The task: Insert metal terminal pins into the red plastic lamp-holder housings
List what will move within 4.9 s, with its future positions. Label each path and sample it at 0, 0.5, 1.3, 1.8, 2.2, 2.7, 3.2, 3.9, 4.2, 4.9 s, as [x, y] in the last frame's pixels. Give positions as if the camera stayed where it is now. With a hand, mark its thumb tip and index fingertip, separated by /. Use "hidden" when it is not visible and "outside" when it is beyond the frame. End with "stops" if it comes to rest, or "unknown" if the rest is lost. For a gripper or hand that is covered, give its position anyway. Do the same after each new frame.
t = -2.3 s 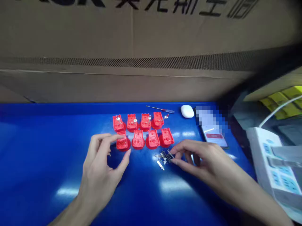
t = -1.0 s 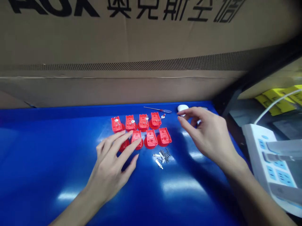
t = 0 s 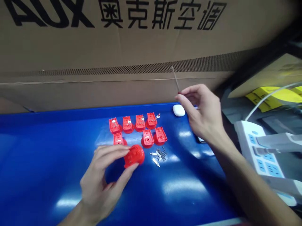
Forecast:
small screwdriver: [179, 91] [163, 157] [157, 162] [159, 161] [162, 155] [161, 154] [162, 158] [162, 156] [161, 155] [159, 162]
red lamp-holder housing: [134, 156] [120, 154] [122, 154] [128, 157] [131, 157] [132, 160] [136, 159] [135, 158] [131, 156] [136, 160]
left hand: [132, 164]/[127, 151] [115, 153]/[120, 138] [118, 158]/[116, 141] [129, 165]/[123, 150] [133, 166]/[129, 146] [132, 170]/[125, 149] [134, 167]/[130, 150] [134, 166]/[131, 150] [131, 162]/[127, 149] [134, 167]/[131, 148]
right hand: [180, 96]/[180, 94] [170, 158]/[160, 154] [159, 166]/[151, 162] [160, 162]/[161, 168] [163, 156]/[162, 157] [164, 154]/[163, 158] [164, 155]/[162, 160] [164, 155]/[165, 159] [162, 159]/[161, 155] [160, 156]/[166, 171]

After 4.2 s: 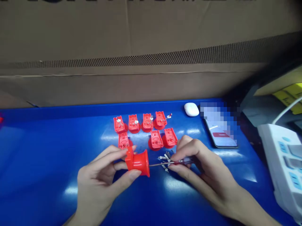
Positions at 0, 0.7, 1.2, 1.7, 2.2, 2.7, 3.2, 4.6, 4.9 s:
small screwdriver: [172, 163] [170, 170] [196, 101] [161, 107] [160, 108] stops
red lamp-holder housing: [138, 162] [143, 168] [137, 164] [138, 168] [139, 168] [140, 167] [141, 168] [136, 144] [135, 146]
left hand: [137, 169]/[134, 155] [140, 174]/[138, 154] [136, 170]/[136, 151] [135, 166]/[139, 152] [137, 168]/[136, 152] [137, 168]/[137, 152] [138, 168]/[137, 152] [124, 155]/[121, 144] [124, 152]/[127, 148]
right hand: [174, 168]/[174, 164] [172, 165]/[178, 182] [203, 106]/[196, 104] [166, 107]/[162, 108] [166, 107]/[162, 109] [169, 108]/[165, 108] [171, 106]/[167, 105] [137, 150]/[133, 141] [137, 150]/[132, 141]

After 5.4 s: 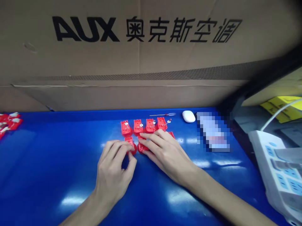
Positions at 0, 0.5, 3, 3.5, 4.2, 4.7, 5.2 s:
red lamp-holder housing: [161, 124] [161, 124] [194, 110] [178, 125] [149, 167] [148, 166] [152, 169]
flat metal terminal pin: [169, 121] [169, 121] [254, 101] [215, 119] [156, 174] [159, 179] [164, 169]
thin metal screw: hidden hidden [225, 108] [198, 123] hidden hidden hidden
right hand: [143, 150]/[138, 143] [155, 146]/[152, 143] [200, 107]/[212, 81] [184, 127]/[188, 108] [157, 176]/[153, 168] [160, 185]/[155, 181] [168, 195]/[165, 197]

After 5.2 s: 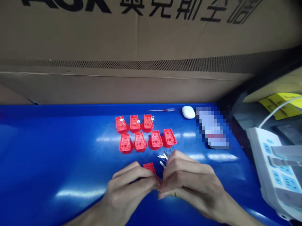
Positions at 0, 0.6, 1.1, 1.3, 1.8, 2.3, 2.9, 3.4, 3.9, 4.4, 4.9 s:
red lamp-holder housing: [149, 169] [152, 179] [150, 178] [149, 178] [146, 177] [143, 181] [144, 181] [142, 177] [143, 178] [144, 180] [145, 181]
flat metal terminal pin: [163, 170] [169, 159] hidden hidden hidden hidden hidden hidden hidden hidden hidden
thin metal screw: hidden [157, 184] [155, 184] [156, 184] [156, 180] [156, 176] [157, 173] [154, 170] [179, 153] [171, 154] hidden
left hand: [153, 185]/[162, 187] [156, 191]/[161, 177] [149, 186]/[157, 162] [150, 185]/[155, 162] [147, 179]/[150, 164] [141, 178]/[151, 165] [141, 179]/[151, 166] [140, 174]/[150, 162] [141, 176]/[150, 163] [141, 177]/[151, 163] [141, 179]/[152, 165]
right hand: [167, 200]/[164, 203] [174, 161]/[174, 161] [166, 161]/[165, 164] [166, 162]/[165, 165] [168, 171]/[166, 167] [158, 181]/[157, 181] [158, 180]/[157, 178] [162, 177]/[155, 175] [181, 156]/[176, 157] [176, 155]/[172, 156] [172, 157]/[171, 157]

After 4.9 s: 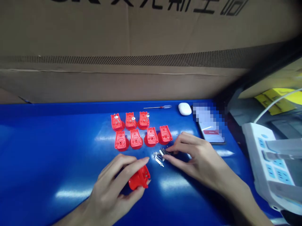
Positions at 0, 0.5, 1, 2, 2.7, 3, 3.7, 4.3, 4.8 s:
red lamp-holder housing: [140, 178] [139, 178] [139, 179] [140, 177] [141, 171] [143, 175] [172, 109] [155, 119] [155, 120]
left hand: [137, 176]/[147, 162] [137, 175]/[147, 161] [137, 175]/[148, 162] [136, 175]/[147, 161] [139, 177]/[140, 157] [140, 184]/[133, 151] [138, 185]/[125, 155] [132, 184]/[128, 161] [133, 184]/[132, 161]
right hand: [167, 154]/[167, 154] [168, 150]/[171, 158] [153, 182]/[146, 178] [174, 155]/[172, 157] [172, 157]/[173, 158] [158, 193]/[149, 156] [169, 119]/[168, 103] [155, 120]/[153, 112] [147, 122]/[145, 110]

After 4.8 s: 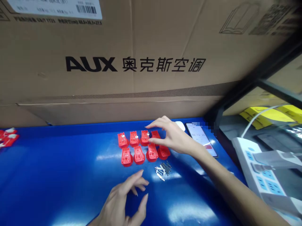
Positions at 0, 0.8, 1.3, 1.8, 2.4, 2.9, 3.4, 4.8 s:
red lamp-holder housing: [145, 137] [145, 137] [151, 133] [148, 187] [150, 188] [151, 194] [150, 192] [148, 189]
flat metal terminal pin: [148, 133] [147, 130] [158, 126] [151, 201] [153, 205] [165, 176] hidden hidden
left hand: [139, 197]/[138, 172] [139, 195]/[142, 174] [138, 193]/[142, 176] [149, 200]/[155, 196] [152, 200]/[153, 208] [155, 206]/[160, 192] [149, 199]/[157, 180] [149, 196]/[154, 179]
right hand: [149, 139]/[147, 129] [144, 136]/[141, 131] [151, 135]/[149, 127] [151, 205]/[140, 176] [157, 214]/[153, 209] [168, 177]/[169, 179] [165, 173]/[165, 177] [155, 194]/[155, 194]

